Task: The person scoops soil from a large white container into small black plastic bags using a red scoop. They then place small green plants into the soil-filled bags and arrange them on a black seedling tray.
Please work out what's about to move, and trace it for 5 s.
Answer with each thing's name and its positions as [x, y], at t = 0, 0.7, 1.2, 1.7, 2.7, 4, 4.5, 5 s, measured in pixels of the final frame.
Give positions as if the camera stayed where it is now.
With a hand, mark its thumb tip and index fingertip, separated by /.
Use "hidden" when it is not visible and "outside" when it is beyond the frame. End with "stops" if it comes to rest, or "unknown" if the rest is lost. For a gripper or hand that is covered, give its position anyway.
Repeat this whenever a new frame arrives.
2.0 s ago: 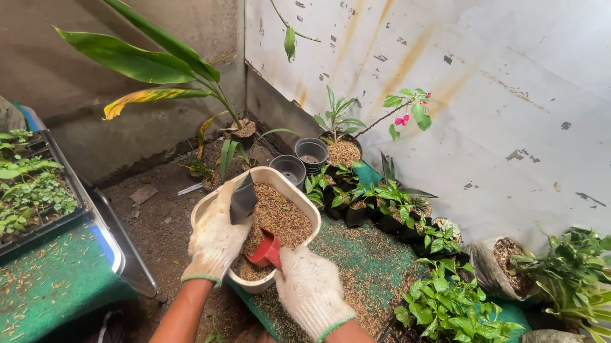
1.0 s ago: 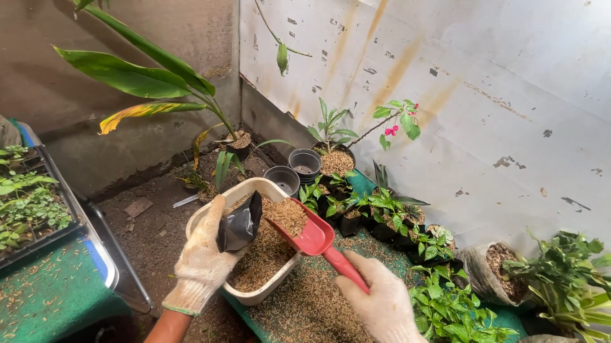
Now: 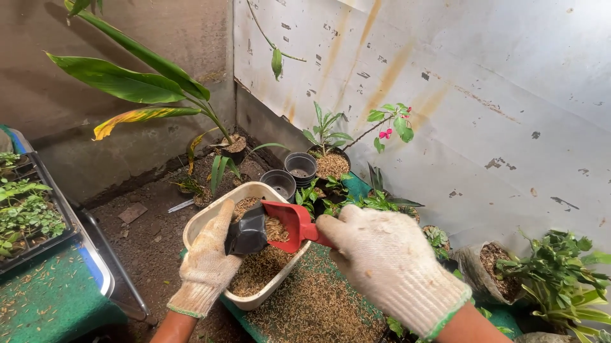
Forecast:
red plastic scoop: [298, 229] [279, 244] [280, 250] [280, 250] hidden [274, 252] [261, 258] [271, 253]
small black plastic bag: [247, 232] [243, 228] [254, 236] [262, 239] [260, 237] [238, 218] [236, 216] [246, 214]
left hand: [245, 247]/[228, 199] [252, 245]/[221, 201] [261, 254]/[243, 206] [280, 262]/[245, 211] [265, 251]/[260, 214] [235, 235]/[224, 203] [234, 235]/[224, 201] [251, 227]/[241, 204]
right hand: [337, 246]/[334, 234] [310, 256]/[310, 260] [286, 234]/[268, 221] [270, 225]/[272, 219] [264, 252]/[282, 236] [309, 252]/[309, 248] [285, 267]/[288, 274] [288, 279]/[282, 268]

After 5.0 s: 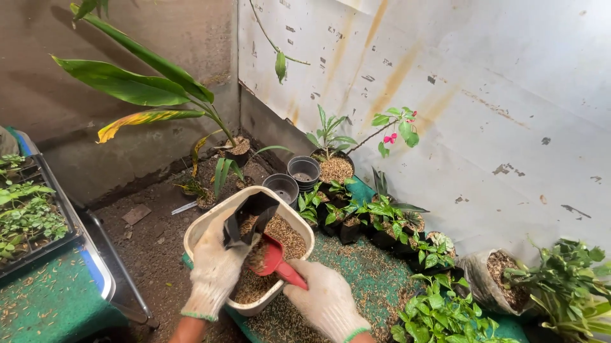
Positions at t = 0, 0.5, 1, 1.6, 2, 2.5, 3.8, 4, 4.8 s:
red plastic scoop: [273, 260] [343, 233] [324, 242] [295, 221] [328, 196] [283, 252] stops
small black plastic bag: [248, 221] [245, 230] [247, 230] [251, 232] [248, 227] [249, 232] [386, 336] outside outside
left hand: [253, 235]/[243, 211] [239, 248]/[223, 210] [246, 247]/[230, 209] [255, 246]/[237, 211] [249, 250]/[234, 211] [257, 250]/[250, 212] [305, 317]/[291, 275] outside/[337, 319] [362, 340]/[357, 321]
right hand: [289, 289]/[284, 277] [366, 270]/[358, 250] [357, 278]/[343, 263] [344, 236]/[352, 245] [351, 219]/[366, 226] [283, 227]/[267, 209] outside outside outside

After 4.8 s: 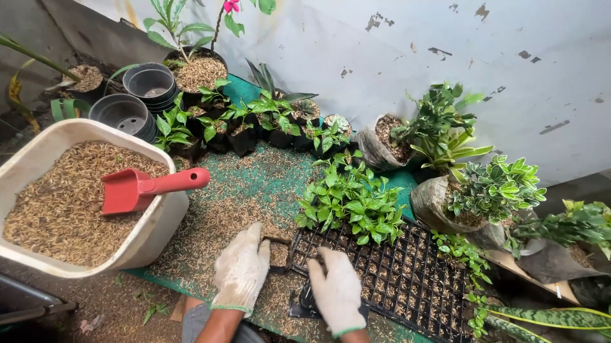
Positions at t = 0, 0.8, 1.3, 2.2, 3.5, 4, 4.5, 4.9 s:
small green seedling: hidden [321, 207] [320, 210] [324, 226] [276, 235] [271, 238] [269, 243] [283, 240]
left hand: [265, 239]/[259, 224] [257, 246]/[258, 226] [257, 245]/[257, 226] [259, 245]/[260, 227] [262, 275]/[255, 236] [259, 275]/[255, 238] [257, 278]/[254, 238] [269, 253]/[253, 232]
right hand: [310, 259]/[317, 246] [312, 224]/[320, 220] [314, 218]/[314, 228] [311, 238]/[317, 229] [288, 258]/[286, 258] [287, 258]/[280, 266] [279, 259]/[278, 258] [294, 262]/[290, 251]

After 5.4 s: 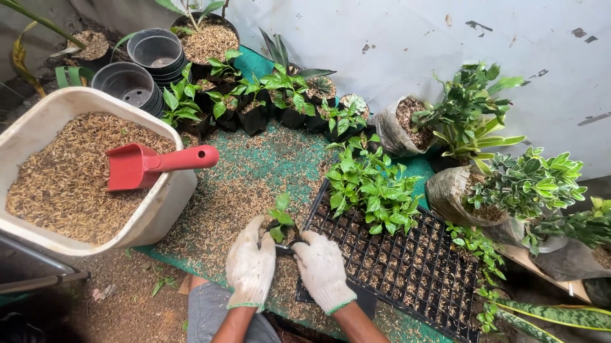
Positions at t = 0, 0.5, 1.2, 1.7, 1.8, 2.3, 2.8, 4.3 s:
red plastic scoop: [148, 164] [148, 164] [143, 165] [145, 164] [155, 157] [148, 180] [163, 172] [356, 262]
small black plastic bag: [282, 239] [282, 237] [251, 250] [251, 250] [251, 250] [251, 250] hidden [294, 249]
small green seedling: [281, 217] [281, 217] [146, 286] stops
left hand: [262, 234]/[259, 213] [260, 227]/[257, 210] [48, 179]/[38, 146] [64, 167]/[68, 149] [62, 167]/[60, 142] [89, 172]/[97, 147] [22, 126]/[44, 111] [292, 227]/[302, 209]
right hand: [298, 250]/[296, 247] [295, 256]/[293, 246] [157, 177]/[180, 160] [159, 176]/[176, 173] [155, 172]/[179, 176] [142, 187]/[162, 197] [170, 207]/[177, 187] [378, 304]/[380, 279]

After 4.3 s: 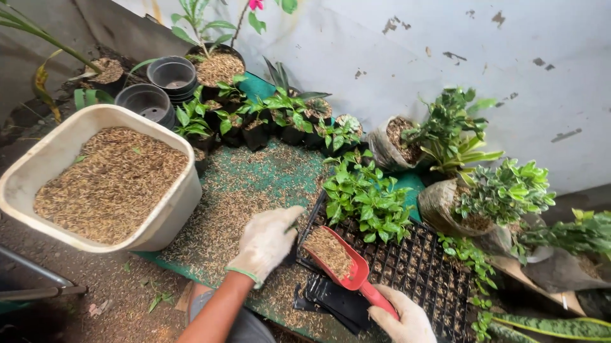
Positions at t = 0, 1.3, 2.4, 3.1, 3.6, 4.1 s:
red plastic scoop: [350, 271] [329, 231] [189, 172] [144, 186] [156, 185] [223, 175]
small black plastic bag: [291, 250] [287, 245] [285, 247] [270, 252] stops
left hand: [290, 232]/[299, 216] [282, 230]/[286, 211] [284, 268]/[280, 238] [72, 189]/[62, 167] [89, 162]/[84, 132] [145, 212]/[119, 181]
right hand: [371, 307]/[373, 285] [355, 263]/[364, 256] [221, 192]/[226, 179] [151, 191]/[165, 196] [170, 210]/[172, 204] [245, 215]/[249, 190]

